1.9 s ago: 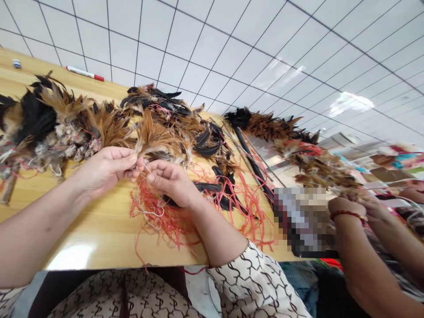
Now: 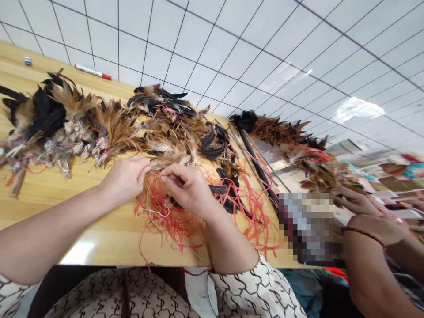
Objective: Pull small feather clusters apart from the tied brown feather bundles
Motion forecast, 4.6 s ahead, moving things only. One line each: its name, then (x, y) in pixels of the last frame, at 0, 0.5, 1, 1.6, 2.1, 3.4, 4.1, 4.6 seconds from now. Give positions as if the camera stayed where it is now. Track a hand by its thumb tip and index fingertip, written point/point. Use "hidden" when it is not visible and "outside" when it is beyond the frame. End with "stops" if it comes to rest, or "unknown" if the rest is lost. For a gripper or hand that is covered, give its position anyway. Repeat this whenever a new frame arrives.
brown feather bundle: (168, 156) (179, 170) (169, 157) (165, 149) (161, 146) (174, 164) (157, 142) (157, 140)
thin pale string: (153, 180) (151, 185) (149, 191) (148, 182) (151, 179) hidden (153, 177) (149, 181)
left hand: (145, 168)/(144, 178) (156, 173)/(153, 186) (142, 173)/(144, 178) (148, 161)/(142, 173) (147, 158)/(142, 169) (162, 177)/(153, 186) (158, 161)/(152, 168) (163, 162)/(152, 168)
right hand: (163, 176)/(162, 185) (157, 171)/(160, 179) (158, 175)/(159, 191) (149, 174)/(152, 185) (154, 174)/(158, 185) (168, 162)/(173, 163) (155, 169)/(155, 173) (149, 167)/(149, 173)

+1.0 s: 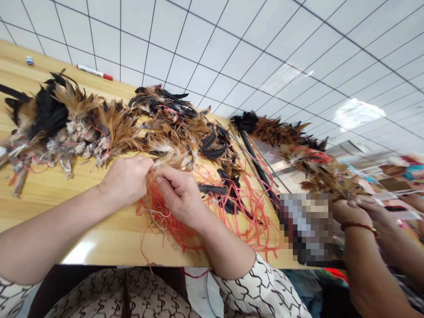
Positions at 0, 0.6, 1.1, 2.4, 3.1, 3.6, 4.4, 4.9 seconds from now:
brown feather bundle: (171, 157) (167, 149) (163, 146) (176, 165) (160, 143) (159, 141) (154, 136) (150, 132)
thin pale string: (151, 191) (150, 182) (152, 179) hidden (155, 177) (152, 181) (164, 191) (112, 253)
left hand: (144, 173)/(146, 178) (150, 161)/(144, 173) (149, 158)/(143, 170) (163, 178)/(155, 187) (160, 161)/(154, 168) (165, 162)/(154, 169) (149, 153)/(147, 160) (150, 148)/(145, 156)
right hand: (160, 176)/(161, 191) (151, 174)/(154, 185) (156, 175)/(160, 185) (170, 162)/(174, 164) (157, 169)/(157, 174) (151, 167)/(150, 173) (166, 195)/(171, 195) (129, 234)/(128, 243)

